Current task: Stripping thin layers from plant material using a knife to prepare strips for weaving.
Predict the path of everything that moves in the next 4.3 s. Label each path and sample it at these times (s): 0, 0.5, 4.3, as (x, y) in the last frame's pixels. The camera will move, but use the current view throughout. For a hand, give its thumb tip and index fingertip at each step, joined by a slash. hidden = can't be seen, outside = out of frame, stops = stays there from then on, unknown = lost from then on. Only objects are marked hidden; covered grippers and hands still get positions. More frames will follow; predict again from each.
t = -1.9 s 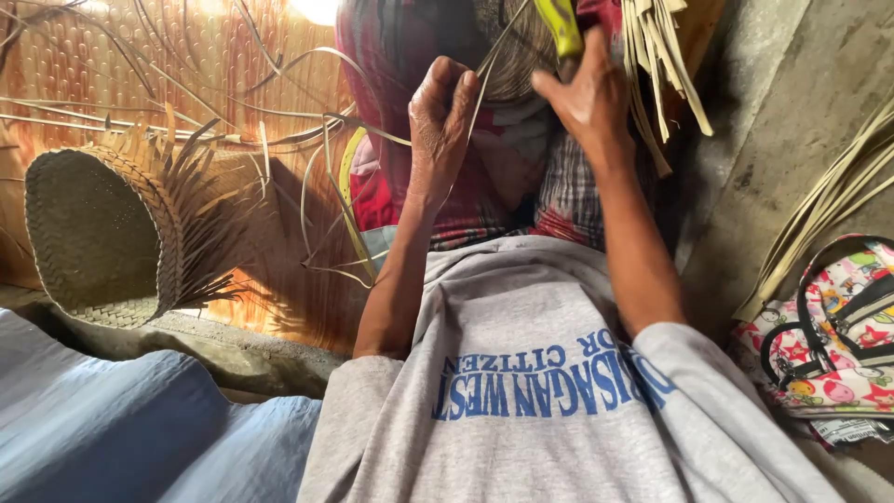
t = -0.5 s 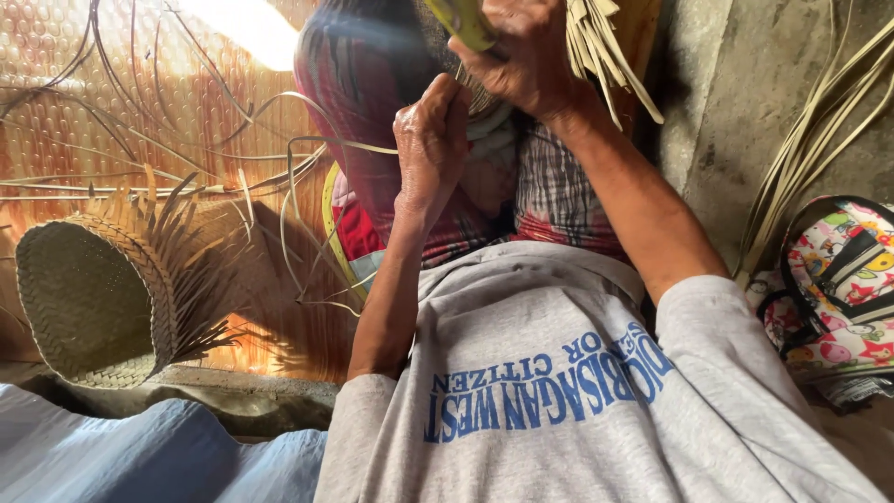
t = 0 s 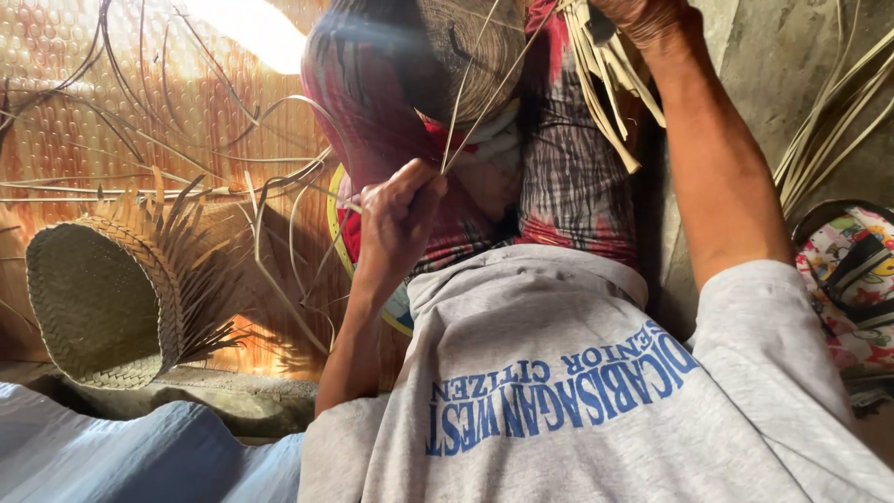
long split dried leaf strips: (458, 119) (450, 114) (441, 165)
left hand: (442, 181)/(440, 199) (422, 156)/(428, 164) (441, 186)/(439, 162)

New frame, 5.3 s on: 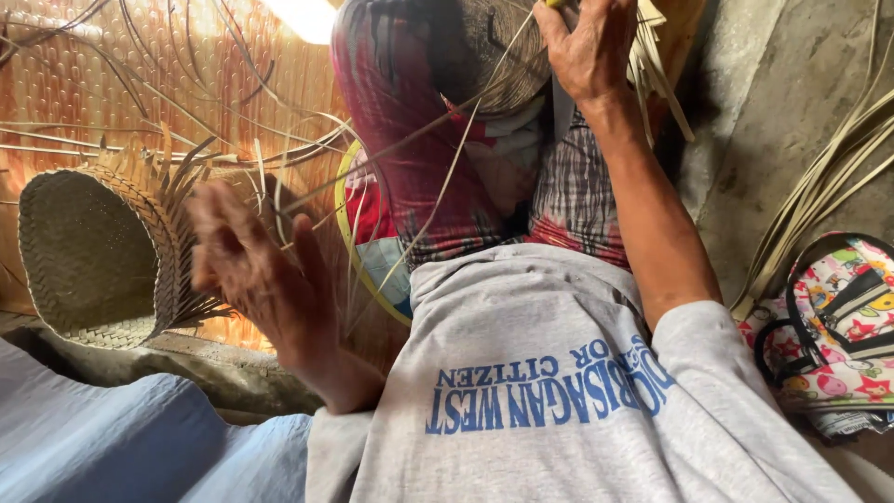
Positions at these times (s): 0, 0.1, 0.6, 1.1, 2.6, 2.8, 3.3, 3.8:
knife with yellow-green handle: (556, 28) (558, 25) (495, 64) (571, 68) (513, 27) (494, 47) stops
long split dried leaf strips: (467, 114) (466, 112) (480, 96) (493, 164) (475, 98) (476, 93) (497, 89) (501, 85)
left hand: (324, 217)/(247, 178) (333, 206)/(216, 170) (500, 125)/(491, 119) (474, 226)/(485, 229) (471, 140)/(483, 154) (474, 129)/(480, 148) (498, 110)/(505, 115) (482, 122)/(470, 136)

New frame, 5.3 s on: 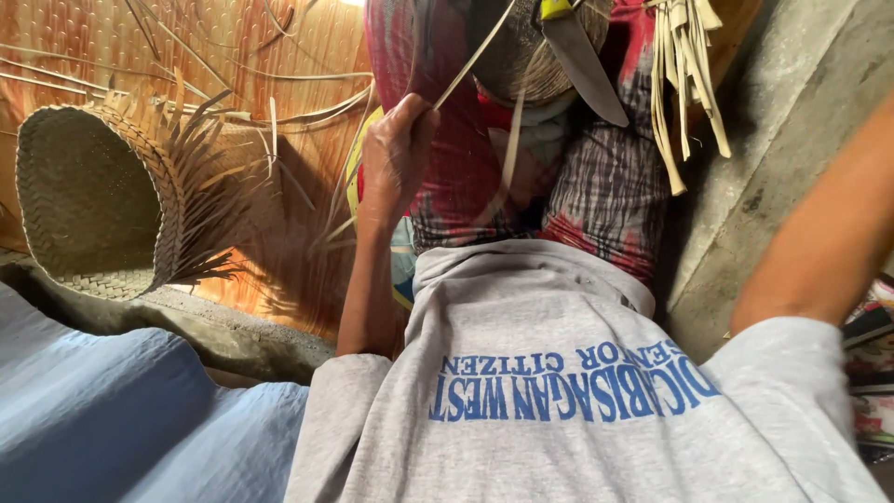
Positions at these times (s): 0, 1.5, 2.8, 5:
knife with yellow-green handle: (566, 35) (528, 87) hidden hidden
long split dried leaf strips: (461, 73) (505, 143) hidden (493, 90)
left hand: (437, 113)/(430, 119) (493, 130)/(489, 124) (383, 139)/(353, 95) (450, 135)/(416, 74)
right hand: outside (507, 109)/(498, 93) unknown

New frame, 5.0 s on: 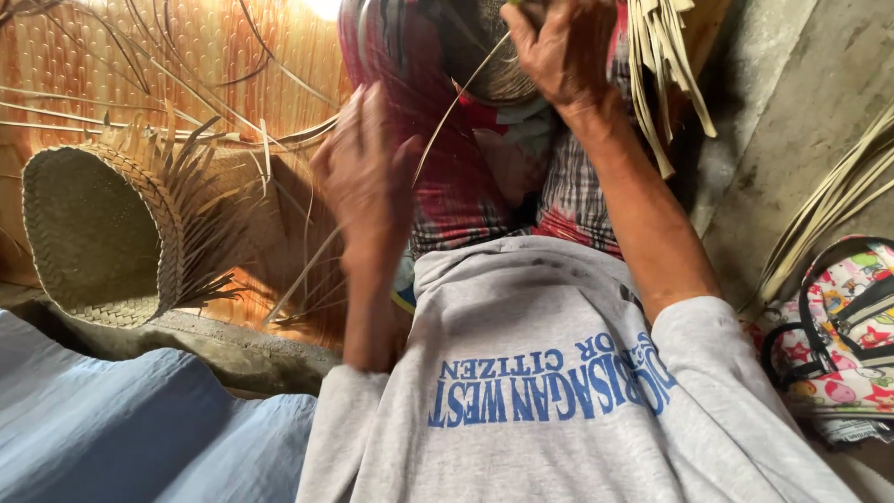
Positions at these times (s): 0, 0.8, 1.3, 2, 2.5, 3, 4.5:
knife with yellow-green handle: hidden (506, 32) (531, 37) (568, 44) (508, 55) (588, 53) (535, 22)
long split dried leaf strips: (461, 92) (486, 71) (505, 173) (462, 92) (503, 162) (485, 165) (426, 135)
left hand: (419, 143)/(376, 87) (508, 93)/(498, 101) (494, 233)/(476, 255) (453, 141)/(454, 152) (495, 216)/(506, 215) (453, 245)/(460, 255) (405, 198)/(397, 199)
right hand: (500, 5)/outside (485, 43)/(523, 37) unknown

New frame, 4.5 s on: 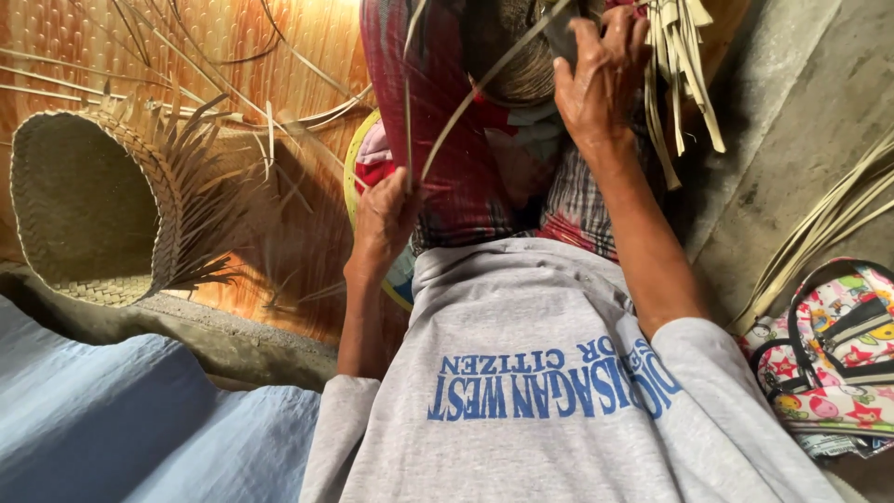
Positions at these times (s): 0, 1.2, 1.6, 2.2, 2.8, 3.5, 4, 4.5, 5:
knife with yellow-green handle: (562, 28) (573, 67) stops
long split dried leaf strips: (447, 129) (497, 113) (480, 137) (483, 172) (488, 172) (506, 170) (517, 167) (542, 150) (551, 140)
left hand: (420, 190)/(413, 191) (486, 176)/(459, 128) (496, 216)/(487, 224) (488, 224)/(481, 240) (494, 182)/(520, 166) (533, 191)/(537, 172) (528, 192)/(546, 192) (527, 216)/(525, 216) (448, 195)/(446, 204)

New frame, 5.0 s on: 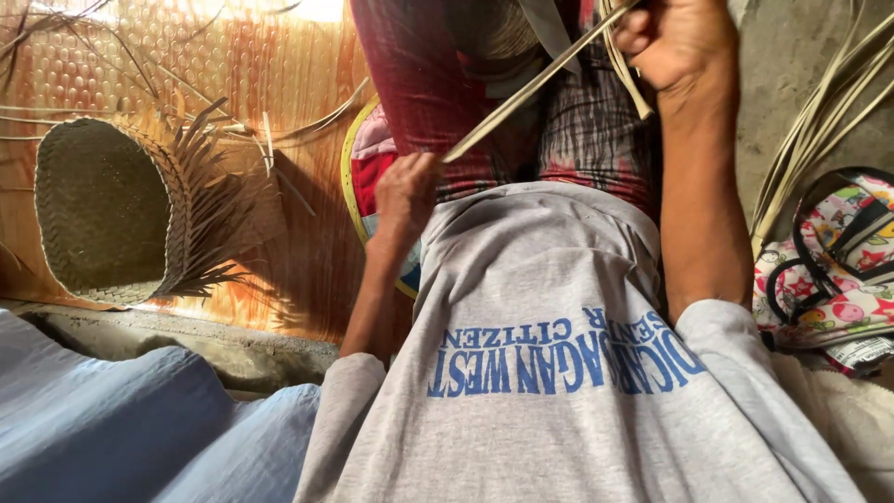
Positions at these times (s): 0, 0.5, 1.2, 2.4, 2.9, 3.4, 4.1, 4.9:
long split dried leaf strips: (528, 87) (485, 71) (563, 106) (574, 93) (569, 88) (569, 113) (569, 120) (525, 103)
left hand: (435, 162)/(434, 171) (403, 157)/(410, 149) (514, 174)/(509, 175) (528, 131)/(528, 123) (336, 170)/(336, 158) (542, 132)/(541, 135) (506, 155)/(504, 158) (494, 141)/(484, 150)
right hand: outside outside (549, 93)/(534, 117) (564, 93)/(546, 106) (666, 62)/(645, 73) (598, 86)/(578, 102) (683, 81)/(668, 83) (719, 78)/(694, 85)

